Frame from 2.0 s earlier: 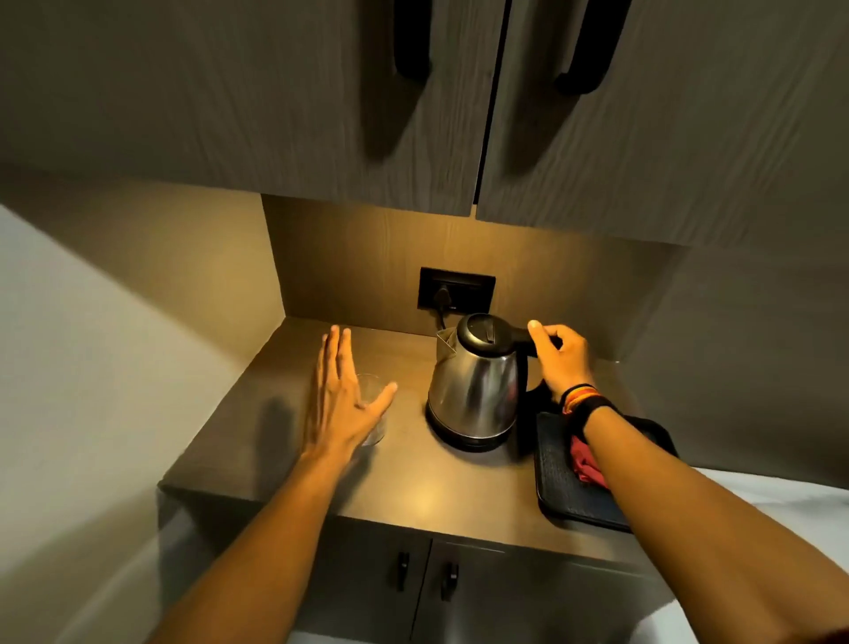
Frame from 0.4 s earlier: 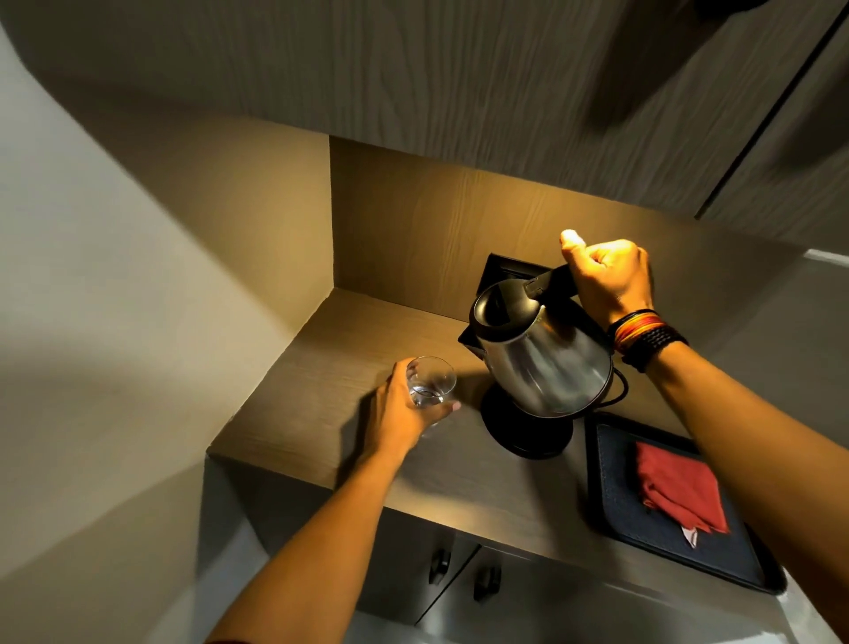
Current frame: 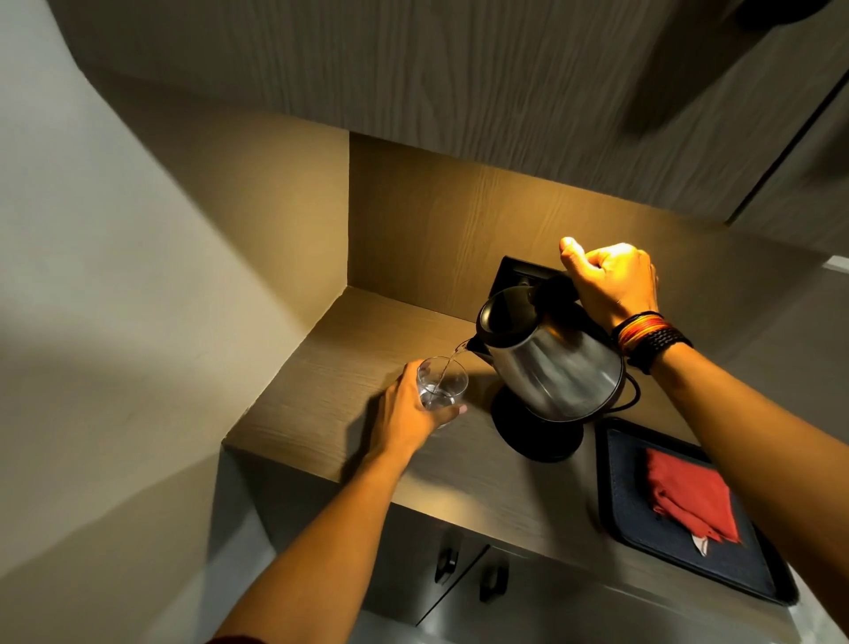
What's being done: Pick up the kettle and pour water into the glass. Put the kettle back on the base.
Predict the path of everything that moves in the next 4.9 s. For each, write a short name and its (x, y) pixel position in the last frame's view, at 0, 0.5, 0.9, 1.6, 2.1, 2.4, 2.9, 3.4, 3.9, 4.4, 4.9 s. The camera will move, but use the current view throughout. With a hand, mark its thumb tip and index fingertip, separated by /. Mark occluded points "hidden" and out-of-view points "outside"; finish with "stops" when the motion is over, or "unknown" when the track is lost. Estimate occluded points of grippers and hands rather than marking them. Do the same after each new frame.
stainless steel electric kettle: (549, 355) (553, 356) (553, 353) (551, 352) (547, 351) (546, 350) (546, 354) (556, 365) (562, 375) (561, 382) (562, 383)
clear drinking glass: (442, 389) (438, 391) (431, 391) (426, 390) (423, 389) (422, 389) (419, 389) (419, 389) (423, 390) (440, 414) (440, 414)
left hand: (469, 406)/(425, 360) (462, 407)/(421, 362) (456, 408)/(416, 362) (451, 409)/(412, 363) (448, 408)/(408, 363) (447, 407)/(408, 363) (447, 408)/(409, 363) (442, 407)/(404, 361) (438, 406)/(402, 361) (442, 360)/(409, 324) (454, 335)/(444, 308)
right hand: (568, 238)/(594, 293) (558, 240)/(583, 287) (553, 241)/(579, 287) (546, 237)/(569, 277) (536, 237)/(564, 278) (534, 237)/(562, 275) (551, 239)/(573, 281) (609, 260)/(623, 314) (662, 316)/(653, 347) (677, 330)/(658, 354) (681, 338)/(655, 361)

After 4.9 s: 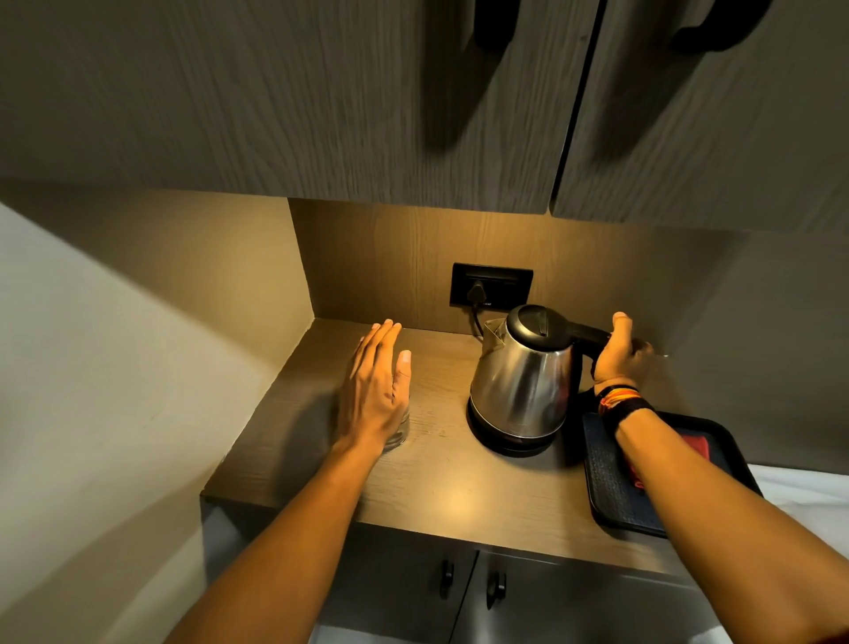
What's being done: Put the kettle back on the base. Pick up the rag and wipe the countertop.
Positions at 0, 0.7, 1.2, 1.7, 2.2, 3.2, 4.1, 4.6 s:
clear drinking glass: (397, 428) (397, 428) (397, 428) (397, 428) (397, 428) (386, 409) (358, 372) (335, 355)
red cloth rag: (691, 450) (691, 450) (691, 450) (691, 450) (650, 464) (612, 417) (493, 417) (496, 459)
left hand: (401, 350)/(393, 326) (405, 345)/(396, 309) (470, 330)/(452, 270) (471, 334)/(454, 260) (434, 380)/(399, 325) (414, 414)/(372, 383) (387, 378)/(344, 352) (367, 356)/(321, 329)
right hand: (621, 313)/(605, 340) (613, 314)/(595, 352) (523, 307)/(579, 238) (553, 310)/(630, 237) (642, 458)/(660, 448) (620, 426)/(604, 401) (481, 405)/(494, 408) (484, 504)/(480, 451)

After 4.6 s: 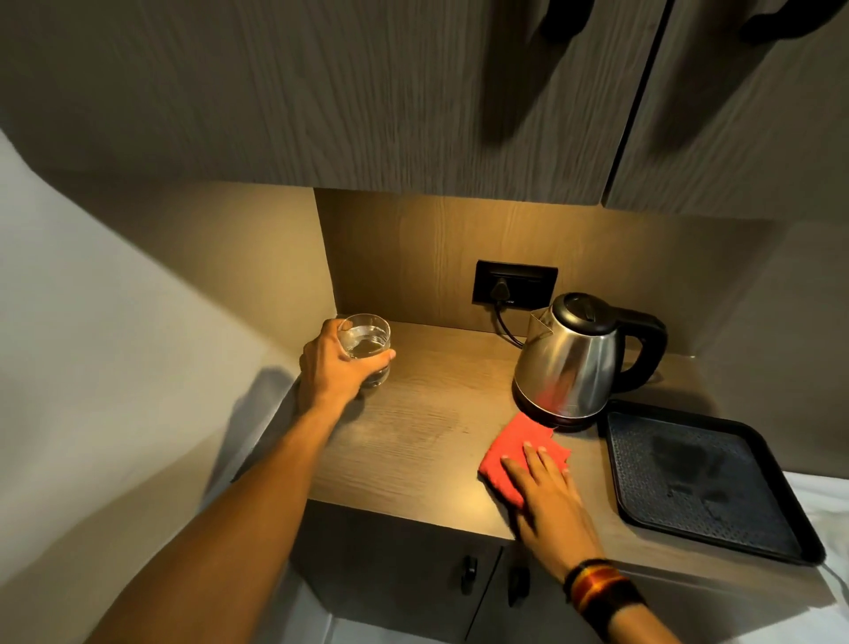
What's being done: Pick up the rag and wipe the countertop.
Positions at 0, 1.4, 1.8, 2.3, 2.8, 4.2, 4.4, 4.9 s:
clear drinking glass: (365, 348) (348, 333) (346, 329) (341, 336) (348, 336) (374, 346) (383, 359) (399, 390)
red cloth rag: (520, 455) (443, 385) (428, 440) (364, 416) (469, 421) (452, 459) (503, 448) (532, 471)
left hand: (395, 350)/(349, 323) (381, 340)/(337, 310) (378, 337)/(334, 308) (375, 345)/(329, 316) (380, 342)/(337, 312) (402, 352)/(360, 324) (412, 368)/(369, 339) (427, 396)/(385, 362)
right hand: (510, 500)/(506, 447) (428, 392)/(443, 370) (432, 464)/(425, 432) (362, 437)/(361, 409) (457, 435)/(461, 408) (455, 488)/(446, 451) (504, 469)/(499, 435) (499, 505)/(529, 441)

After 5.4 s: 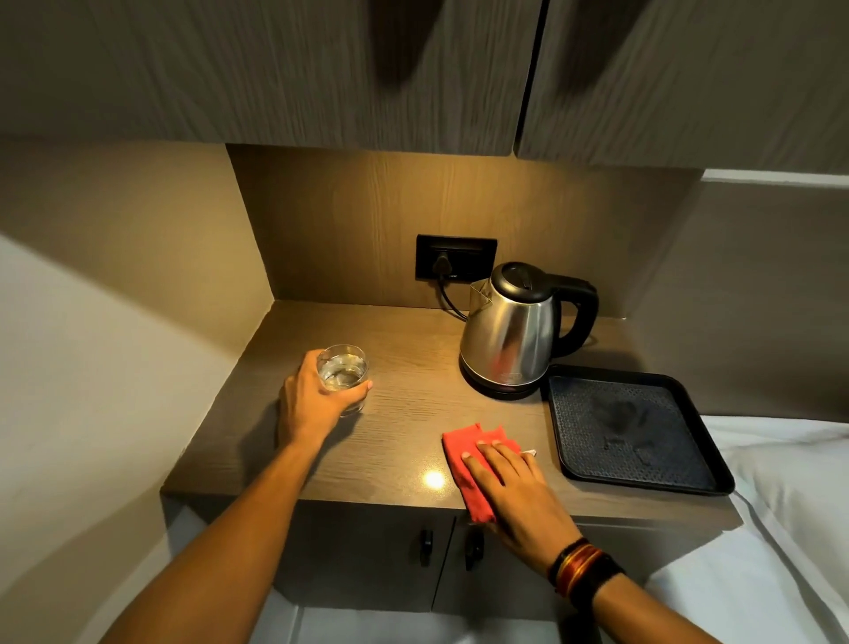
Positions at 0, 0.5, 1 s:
red cloth rag: (476, 465) (586, 369) (599, 400)
left hand: (370, 384)/(326, 354) (375, 391)/(334, 360) (380, 363)/(334, 325)
right hand: (478, 519)/(466, 452) (612, 395)/(601, 344) (597, 435)/(599, 389)

